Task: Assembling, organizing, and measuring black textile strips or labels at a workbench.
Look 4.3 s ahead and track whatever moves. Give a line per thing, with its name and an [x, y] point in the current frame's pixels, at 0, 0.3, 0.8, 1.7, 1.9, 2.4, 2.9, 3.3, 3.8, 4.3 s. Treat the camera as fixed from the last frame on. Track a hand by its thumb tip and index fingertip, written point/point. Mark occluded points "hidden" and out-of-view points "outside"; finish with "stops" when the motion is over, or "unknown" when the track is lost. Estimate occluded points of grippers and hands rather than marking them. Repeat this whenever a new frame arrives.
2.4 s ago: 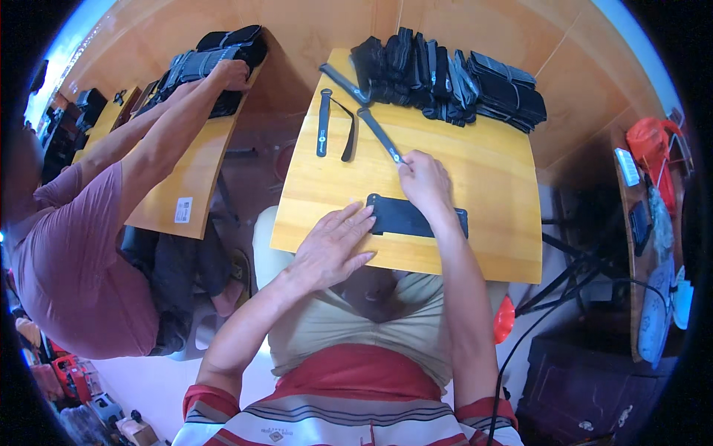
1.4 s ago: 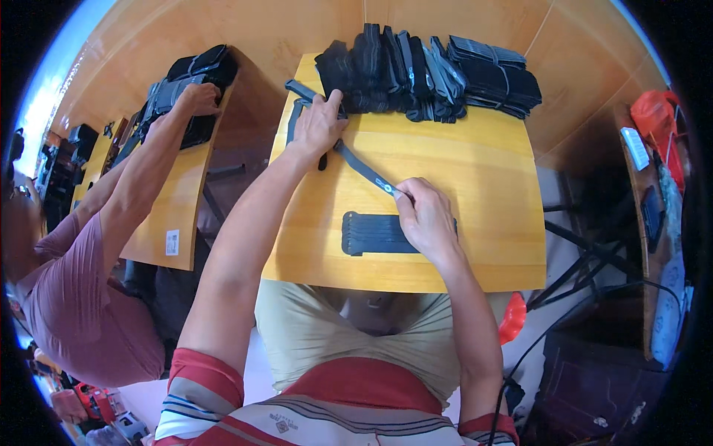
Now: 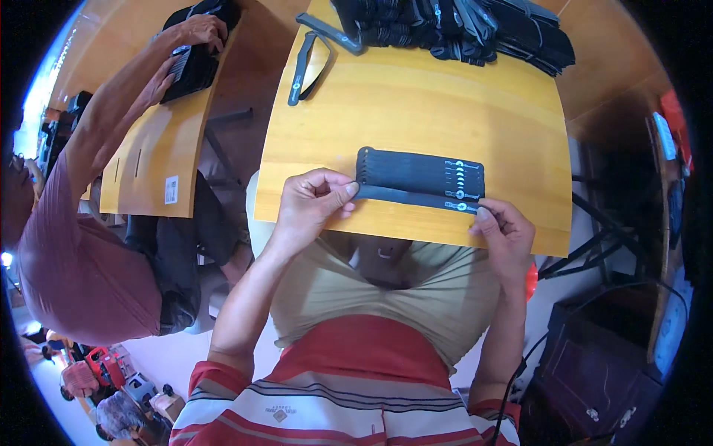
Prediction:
left hand: [351, 185]/[352, 186] [357, 187]/[358, 186] [355, 195]/[353, 195] [353, 195]/[352, 196] [354, 192]/[353, 192] [355, 194]/[353, 193] [354, 194]/[353, 194] [354, 199]/[350, 197] [351, 223]/[360, 205] [359, 224]/[372, 205]

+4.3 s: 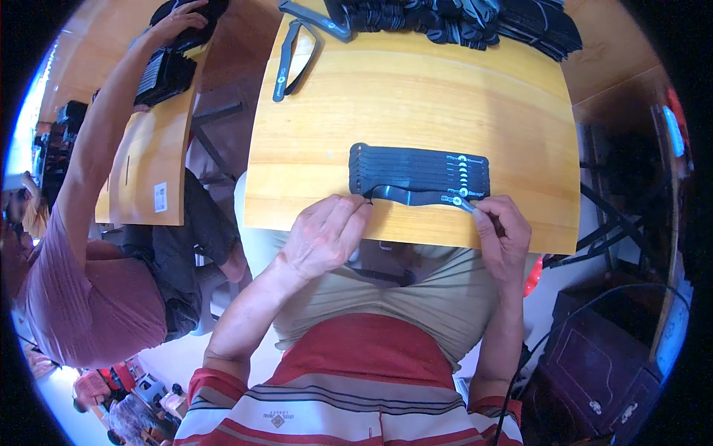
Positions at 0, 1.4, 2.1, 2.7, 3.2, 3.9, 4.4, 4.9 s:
black strap with logo: [419, 197] [419, 190] [417, 194] [419, 193] [418, 194] [346, 250] [370, 269] [419, 202]
left hand: [355, 225]/[368, 206] [344, 188]/[341, 185] [346, 190]/[341, 190] [347, 189]/[342, 187] [350, 194]/[345, 178] [346, 195]/[351, 177] [336, 210]/[340, 200] [350, 195]/[348, 197]
right hand: [479, 212]/[480, 207] [487, 198]/[486, 192] [489, 201]/[488, 196] [488, 199]/[488, 194] [490, 207]/[489, 202] [338, 321]/[332, 318] [444, 281]/[442, 273] [490, 209]/[489, 207]

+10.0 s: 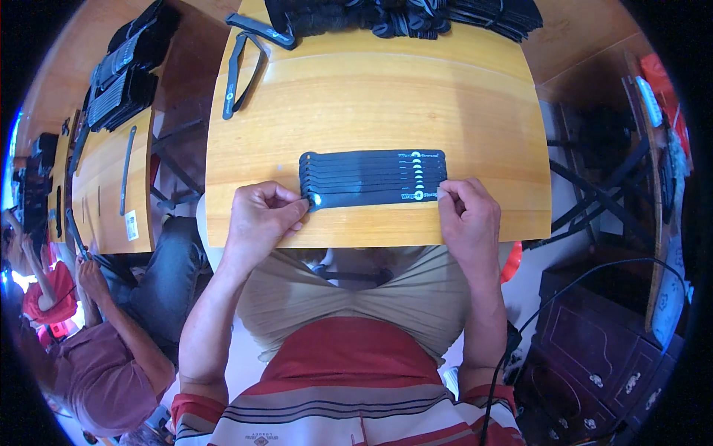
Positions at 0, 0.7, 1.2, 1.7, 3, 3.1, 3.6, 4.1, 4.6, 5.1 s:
black strap with logo: [260, 70] [260, 70] [260, 70] [260, 70] [260, 70] [254, 63] [267, 132] [277, 98] [326, 52] [362, 189]
black strap with logo: [233, 75] [233, 75] [233, 75] [233, 75] [233, 75] [230, 68] [277, 97] stops
thin stack of black straps: [261, 29] [261, 29] [261, 29] [261, 29] [261, 29] [261, 29] [261, 29] [263, 65] [272, 57] [247, 70]
left hand: [305, 202]/[300, 206] [301, 202]/[292, 202] [345, 242]/[340, 196] [345, 246]/[340, 195] [241, 104]/[233, 101] [242, 106]/[237, 110] [275, 169]/[270, 169] [249, 102]/[226, 77] [257, 79]/[248, 68] [326, 209]/[342, 159]
right hand: [444, 194]/[444, 189] [446, 190]/[448, 188] [371, 224]/[378, 192] [409, 229]/[429, 194] [431, 219]/[437, 191] [430, 220]/[437, 192] [314, 170]/[326, 149] [292, 118]/[293, 112] [401, 39]/[398, 36] [425, 196]/[424, 174]

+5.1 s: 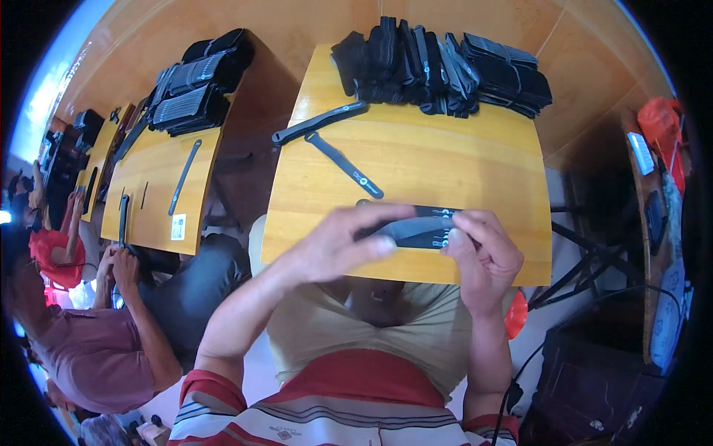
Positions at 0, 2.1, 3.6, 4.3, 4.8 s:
black strap with logo: [410, 226] [408, 247] stops
left hand: [385, 237]/[395, 205] [352, 244]/[351, 248] stops
right hand: [453, 234]/[454, 218] [467, 251]/[467, 243] stops

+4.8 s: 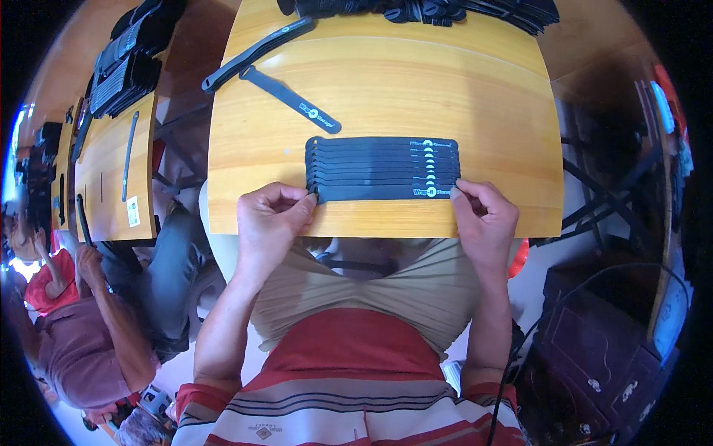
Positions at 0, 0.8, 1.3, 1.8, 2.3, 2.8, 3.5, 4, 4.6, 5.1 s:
black strap with logo: [290, 98] [290, 98] [290, 98] [290, 98] [290, 98] [290, 98] [290, 98] [290, 98] [276, 90] [280, 81]
left hand: [312, 196]/[309, 200] [310, 196]/[309, 202] [313, 196]/[310, 200] [313, 195]/[309, 199] [314, 196]/[308, 194] [326, 204]/[315, 196] [352, 236]/[343, 190] [326, 237]/[319, 191] [259, 141]/[238, 108] [243, 70]/[243, 59]
right hand: [456, 193]/[458, 184] [454, 192]/[456, 183] [455, 191]/[457, 184] [456, 192]/[457, 183] [458, 189]/[460, 180] [457, 187]/[457, 179] [369, 229]/[379, 193] [422, 209]/[433, 190] [299, 106]/[310, 91] [297, 87]/[306, 74]

